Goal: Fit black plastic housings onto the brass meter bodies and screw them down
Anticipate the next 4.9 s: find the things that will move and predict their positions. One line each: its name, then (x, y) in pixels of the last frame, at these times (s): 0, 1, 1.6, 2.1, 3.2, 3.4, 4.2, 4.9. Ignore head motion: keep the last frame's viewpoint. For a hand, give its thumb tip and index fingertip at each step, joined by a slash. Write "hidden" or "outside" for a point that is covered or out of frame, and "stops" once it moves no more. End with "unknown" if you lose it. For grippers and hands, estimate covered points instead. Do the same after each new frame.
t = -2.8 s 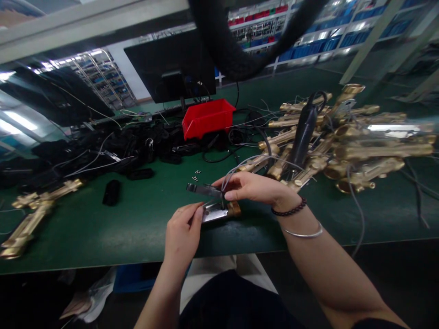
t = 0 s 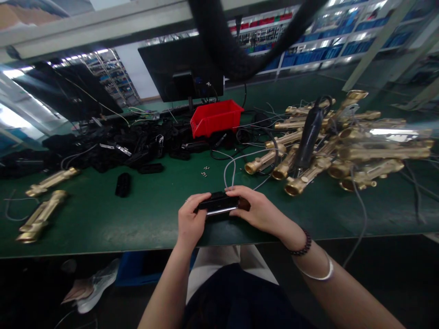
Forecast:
brass meter body with grey wires: (219, 211) (218, 215) (221, 213) (224, 211) (228, 212) (225, 218) (231, 214) (222, 206)
black plastic housing: (218, 201) (219, 206) (223, 206) (225, 205) (228, 224) (235, 228) (237, 223) (220, 198)
left hand: (203, 206)/(211, 196) (206, 203)/(208, 194) (205, 205)/(210, 199) (215, 208)/(216, 197) (227, 229)/(226, 208) (228, 234)/(230, 213) (228, 228)/(228, 212) (212, 204)/(217, 190)
right hand: (232, 210)/(225, 197) (233, 210)/(230, 209) (232, 198)/(227, 193) (231, 198)/(229, 198) (229, 211)/(223, 201) (244, 233)/(238, 220) (240, 224)/(239, 216) (247, 233)/(236, 235)

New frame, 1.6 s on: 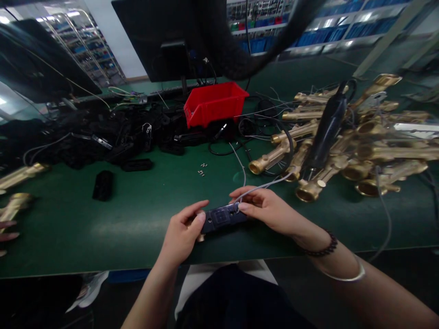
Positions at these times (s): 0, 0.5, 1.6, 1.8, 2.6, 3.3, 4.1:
brass meter body with grey wires: (223, 225) (226, 223) (231, 223) (228, 232) (235, 227) (223, 214) (223, 217)
black plastic housing: (224, 216) (227, 215) (231, 238) (240, 244) (244, 239) (221, 205) (220, 201)
left hand: (203, 215)/(208, 205) (216, 220)/(217, 205) (229, 243)/(229, 219) (232, 250)/(234, 227) (232, 247)/(231, 225) (212, 213)/(217, 196) (205, 210)/(207, 184)
right hand: (237, 208)/(229, 199) (236, 207)/(232, 206) (232, 224)/(224, 208) (251, 253)/(243, 234) (247, 240)/(245, 228) (259, 261)/(244, 262) (237, 207)/(232, 187)

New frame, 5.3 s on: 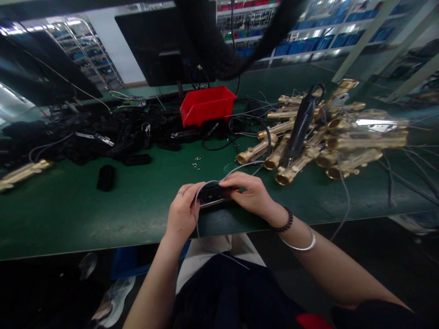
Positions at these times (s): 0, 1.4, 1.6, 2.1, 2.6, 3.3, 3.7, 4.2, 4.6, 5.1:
black plastic housing: (213, 193) (210, 200) (209, 201) (208, 200) (211, 198) stops
small silver screw: hidden hidden hidden hidden hidden hidden (199, 169) (216, 195) (219, 195) hidden
left hand: (195, 196)/(204, 185) (192, 200)/(200, 194) (193, 205)/(202, 195) (193, 200)/(205, 193) (194, 195)/(205, 192) (211, 206)/(208, 192) stops
right hand: (229, 188)/(219, 187) (227, 203)/(217, 201) (228, 204)/(218, 202) (226, 202)/(216, 201) (225, 201)/(220, 196) (222, 161)/(215, 162) (200, 172)/(201, 173) (219, 196)/(220, 200) (223, 197)/(222, 202) (197, 168)/(196, 169)

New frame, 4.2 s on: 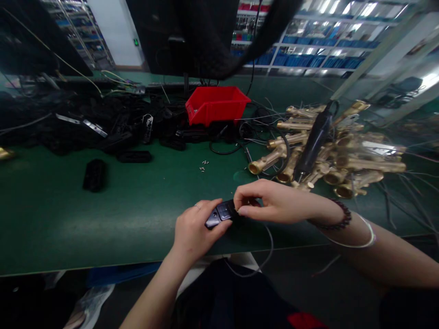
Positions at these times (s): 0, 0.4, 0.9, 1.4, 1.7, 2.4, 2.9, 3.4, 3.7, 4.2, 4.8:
brass meter body with grey wires: (226, 220) (225, 221) (222, 221) (212, 228) (220, 228) (237, 228) (233, 225) (232, 225) (232, 230) hidden hidden
black plastic housing: (224, 213) (223, 213) (222, 213) (209, 220) (215, 222) (232, 218) (226, 217) (223, 217) (223, 220) (227, 220) hidden
black electric screwdriver: (315, 141) (315, 141) (315, 141) (315, 141) (315, 141) (405, 109) hidden (335, 121) hidden hidden (248, 138)
small silver screw: hidden hidden (201, 172) (214, 213) hidden hidden hidden hidden hidden hidden hidden
left hand: (225, 219)/(220, 202) (224, 219)/(220, 201) (226, 220)/(221, 201) (222, 217)/(215, 197) (214, 215)/(212, 198) (216, 216)/(214, 194) (220, 217)/(216, 196) (222, 218)/(217, 197) (222, 217)/(216, 197) (224, 220)/(218, 197) (225, 219)/(217, 210)
right hand: (240, 212)/(240, 216) (239, 210)/(237, 216) (204, 172)/(203, 173) (217, 209)/(219, 213) (213, 210)/(212, 210) (347, 121)/(348, 106) (272, 171)/(282, 145) (241, 181)/(247, 159) (250, 172)/(248, 137) (231, 181)/(239, 151) (198, 201)/(192, 166)

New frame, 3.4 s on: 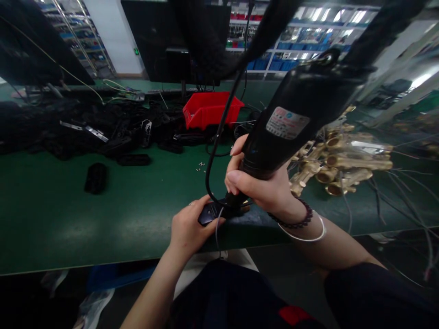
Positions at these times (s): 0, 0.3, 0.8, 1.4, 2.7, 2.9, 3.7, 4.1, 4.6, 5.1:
brass meter body with grey wires: (221, 218) (221, 216) hidden hidden hidden hidden hidden hidden hidden outside
black plastic housing: (214, 212) (215, 211) (222, 212) hidden hidden hidden hidden hidden hidden outside
black electric screwdriver: (288, 123) (283, 122) (276, 136) (225, 137) (330, 166) (308, 142) (289, 140) stops
brass meter body with grey wires: (261, 160) (261, 160) (261, 160) (261, 160) (261, 160) (261, 160) (266, 153) (332, 131) hidden (236, 205)
left hand: (217, 216)/(212, 196) (217, 216)/(211, 197) (219, 218)/(213, 197) (220, 217)/(213, 209) unknown
right hand: (227, 177)/(232, 157) (234, 169)/(232, 138) (217, 177)/(224, 150) (188, 195)/(183, 164) (324, 135)/(315, 153) (294, 131)/(292, 133) (260, 156)/(259, 152) (338, 107)/(343, 104) unknown

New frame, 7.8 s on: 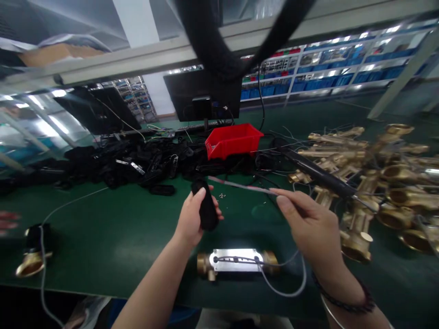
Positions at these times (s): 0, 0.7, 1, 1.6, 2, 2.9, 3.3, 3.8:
black plastic housing: (205, 205) (209, 208) (214, 209) (225, 211) (237, 214) (246, 222) (255, 199) (284, 214)
left hand: (203, 186)/(211, 190) (202, 188)/(219, 194) (207, 188)/(220, 203) (225, 199)/(232, 206) (244, 218)/(245, 203) (238, 215)/(242, 216) (215, 223)/(217, 203) (275, 264)/(275, 275)
right hand: (278, 198)/(270, 194) (275, 205)/(270, 204) (261, 212)/(254, 208) (253, 215)/(247, 211) (255, 216)/(254, 216) (248, 226)/(244, 213) (270, 209)/(259, 207) (294, 240)/(284, 223)

